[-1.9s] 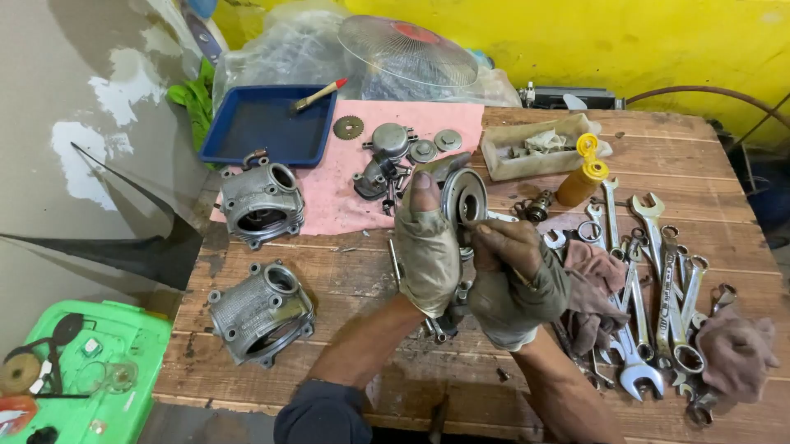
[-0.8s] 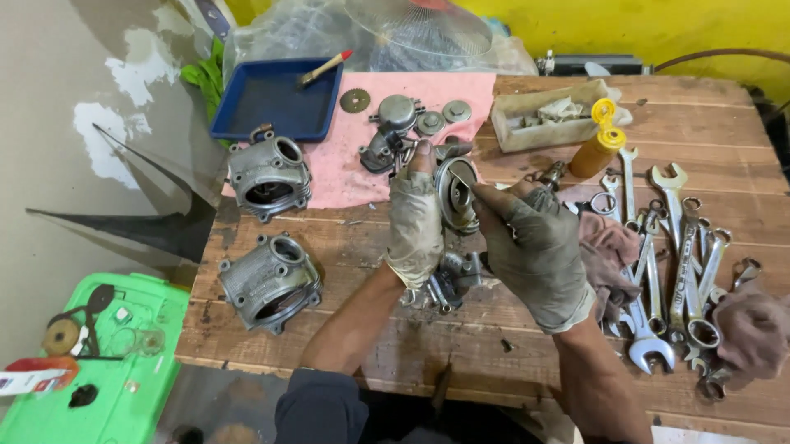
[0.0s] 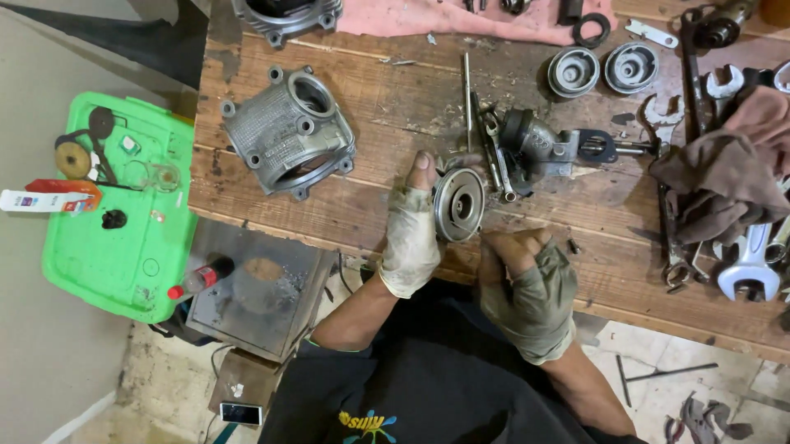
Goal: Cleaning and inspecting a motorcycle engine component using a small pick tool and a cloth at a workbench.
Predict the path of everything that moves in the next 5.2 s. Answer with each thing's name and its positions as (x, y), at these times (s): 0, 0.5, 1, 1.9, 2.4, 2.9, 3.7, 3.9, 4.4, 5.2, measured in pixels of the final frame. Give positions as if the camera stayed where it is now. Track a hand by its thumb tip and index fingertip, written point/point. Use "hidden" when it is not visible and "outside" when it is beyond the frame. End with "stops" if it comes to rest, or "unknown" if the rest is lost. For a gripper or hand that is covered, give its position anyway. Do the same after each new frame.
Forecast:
round metal engine cover: (459, 205) (460, 208) (457, 213) (450, 215) (455, 211) (448, 197) (452, 195) (448, 192) (451, 205) (450, 218)
thin pick tool with brass handle: (484, 234) (481, 232) (479, 231) hidden hidden (475, 231) (489, 211) (492, 207) (490, 222) (501, 213)
left hand: (422, 147)/(464, 148) (430, 164)/(439, 168) (423, 172)/(435, 177) (414, 181)/(432, 179) (432, 176)/(427, 174) (409, 164)/(439, 157) (404, 166)/(439, 161) (401, 162)/(427, 156) (420, 174)/(441, 170) (415, 176)/(456, 166)
right hand: (487, 241)/(485, 233) (480, 250)/(483, 225) (483, 229)/(477, 230) (449, 260)/(448, 234) (465, 243)/(456, 224) (473, 237)/(477, 228) (493, 214)/(485, 209) (501, 214)/(494, 204) (486, 219)/(483, 216) (501, 210)/(499, 210)

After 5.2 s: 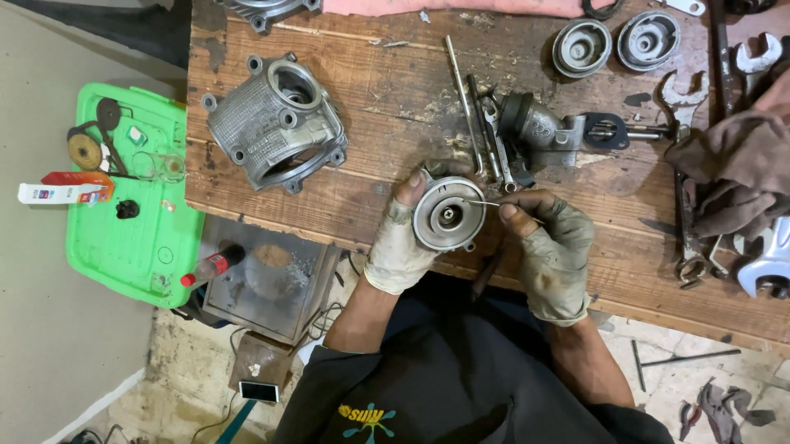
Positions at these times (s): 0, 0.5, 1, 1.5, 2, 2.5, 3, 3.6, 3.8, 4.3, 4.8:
round metal engine cover: (448, 213) (454, 213) (459, 228) (451, 222) (449, 216) (467, 195) (483, 198) (490, 196) (496, 196) (563, 201) (580, 193)
thin pick tool with brass handle: (504, 206) (491, 234) (509, 230) (509, 238) (505, 241) (520, 247) (561, 226) (604, 208) (618, 202) (642, 203) (642, 225)
left hand: (410, 170)/(454, 158) (446, 179)/(442, 180) (450, 203)/(470, 189) (393, 167)/(460, 175) (388, 164)/(462, 173) (423, 145)/(463, 149) (460, 150)/(502, 154) (449, 158)/(501, 146) (476, 164)/(522, 146) (532, 187)/(572, 154) (538, 162)/(575, 142)
right hand: (503, 203)/(502, 203) (486, 237)/(484, 227) (509, 226)/(506, 223) (504, 236)/(504, 231) (497, 239)/(494, 237) (515, 240)/(511, 242) (563, 226)/(557, 222) (620, 210)/(636, 187) (620, 216)/(623, 197) (645, 225)/(636, 210) (648, 239)/(639, 213)

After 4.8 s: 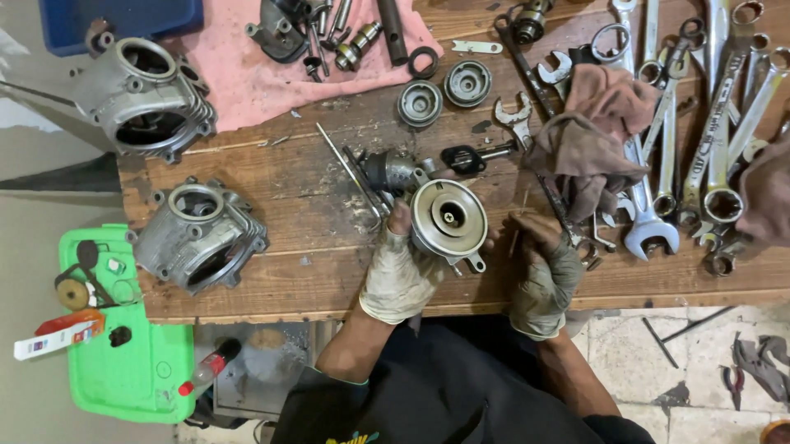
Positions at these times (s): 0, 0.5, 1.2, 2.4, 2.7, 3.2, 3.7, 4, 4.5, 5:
round metal engine cover: (448, 220) (425, 219) (413, 240) (410, 243) (409, 245) (410, 244) (400, 241) (408, 248) (415, 250) (410, 245)
thin pick tool with brass handle: (518, 228) (517, 237) (530, 241) (457, 277) (459, 285) (457, 278) (440, 269) (451, 261) (460, 256) (458, 285)
left hand: (397, 207)/(434, 178) (377, 216)/(421, 185) (393, 216)/(407, 193) (408, 204)/(413, 195) (408, 209)/(414, 199) (405, 212)/(414, 205) (394, 209)/(418, 204) (406, 216)/(417, 199) (402, 224)/(411, 209) (414, 213)/(419, 195)
right hand: (527, 238)/(513, 219) (504, 234)/(512, 225) (526, 229)/(520, 234) (425, 259)/(434, 271) (432, 275)/(433, 275) (428, 273)/(431, 265) (415, 243)/(412, 255) (421, 240)/(421, 260) (428, 233)/(432, 251) (414, 270)/(424, 275)

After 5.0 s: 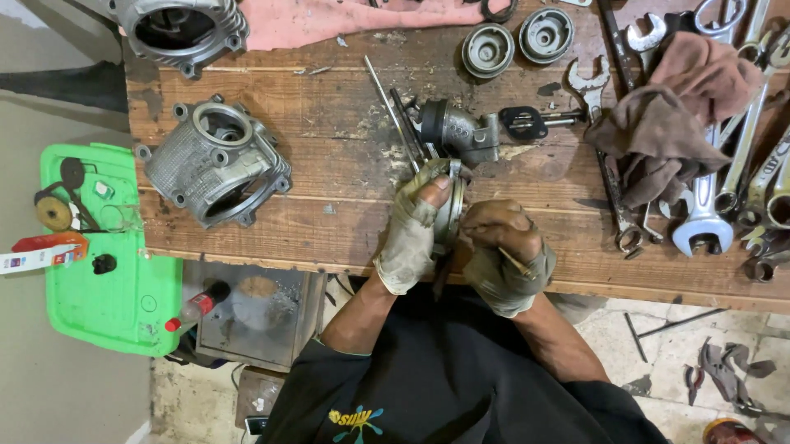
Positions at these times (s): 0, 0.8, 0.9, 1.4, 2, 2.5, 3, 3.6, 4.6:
round metal engine cover: (451, 206) (452, 207) (448, 204) (452, 203) (453, 203) (453, 206) (456, 207) (449, 212) (403, 203)
thin pick tool with brass handle: (505, 254) (501, 270) (496, 280) (501, 274) (497, 284) (496, 287) (503, 276) (500, 273) (536, 129)
left hand: (464, 172)/(468, 154) (446, 181)/(453, 178) (448, 166)/(462, 171) (442, 175)/(450, 174) (440, 163)/(456, 165) (446, 166)/(464, 177) (456, 166)/(463, 153) (447, 184)/(463, 172) (372, 169)/(419, 160)
right hand: (460, 232)/(468, 240) (463, 253)/(477, 246) (463, 253)/(472, 247) (473, 259)/(476, 256) (469, 252)/(471, 257) (472, 254)/(474, 264) (465, 241)/(476, 254) (467, 244)/(475, 260) (540, 144)/(548, 138)

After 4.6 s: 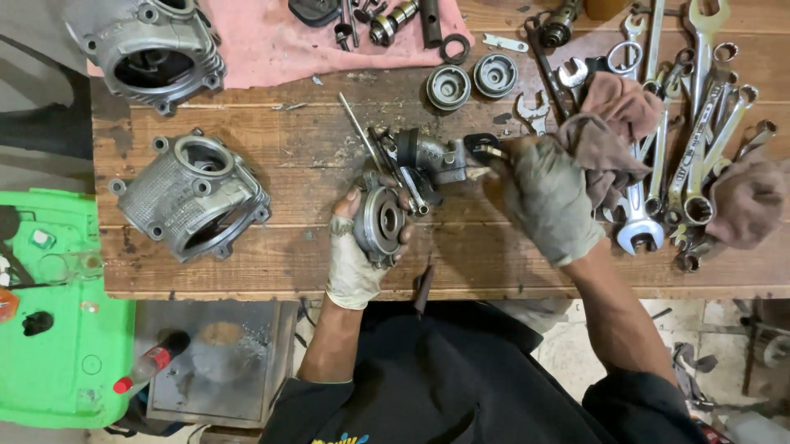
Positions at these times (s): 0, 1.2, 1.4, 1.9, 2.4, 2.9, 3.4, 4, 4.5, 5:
round metal engine cover: (381, 222) (409, 223) (410, 224) (410, 220) (419, 219) (425, 219) (426, 220) (427, 219) (428, 218) (418, 229)
thin pick tool with brass handle: (494, 152) (476, 217) (461, 227) (450, 259) (472, 217) (462, 230) (466, 231) (459, 247) (469, 231) (478, 216)
left hand: (351, 192)/(394, 182) (385, 202)/(387, 186) (395, 208)/(392, 187) (412, 204)/(404, 186) (422, 203)/(419, 184) (425, 197)/(425, 179) (423, 194)/(422, 177) (432, 198)/(431, 182) (432, 198)/(431, 184) (427, 205)/(429, 187)
right hand: (498, 165)/(505, 159) (438, 226)/(453, 224) (420, 228)/(438, 228) (405, 244)/(416, 255) (425, 209)/(442, 222) (427, 208)/(426, 226) (433, 215)/(427, 232) (440, 231)/(430, 235) (434, 248)/(429, 246) (432, 213)/(449, 219)

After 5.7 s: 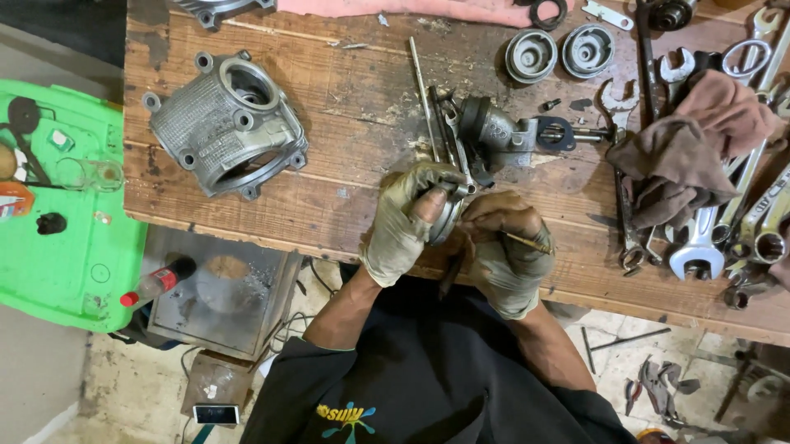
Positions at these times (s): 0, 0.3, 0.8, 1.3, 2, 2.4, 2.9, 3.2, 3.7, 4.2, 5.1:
round metal engine cover: (446, 215) (445, 216) (444, 211) (454, 218) (469, 208) (470, 208) (459, 213) (455, 211) (456, 210) (464, 211) (454, 210)
thin pick tool with brass handle: (511, 236) (507, 240) (493, 267) (517, 209) (505, 236) (495, 273) (502, 266) (507, 262) (487, 294) (519, 232) (521, 232)
left hand: (458, 190)/(460, 180) (456, 187)/(461, 181) (446, 185)/(448, 178) (457, 191)/(459, 186) (471, 184)/(475, 178) (472, 183)/(475, 178) (465, 180)/(471, 176) (459, 184)/(466, 183) (458, 186)/(461, 188) (466, 182)/(472, 180) (475, 249)/(464, 161)
right hand: (463, 212)/(478, 226) (462, 212)/(477, 229) (454, 233)/(463, 246) (485, 186)/(474, 205) (488, 237)/(478, 228) (475, 247)/(465, 244) (468, 243)/(469, 240) (465, 235)/(472, 243) (466, 250)/(469, 244) (477, 212)/(475, 224) (479, 205)/(493, 219)

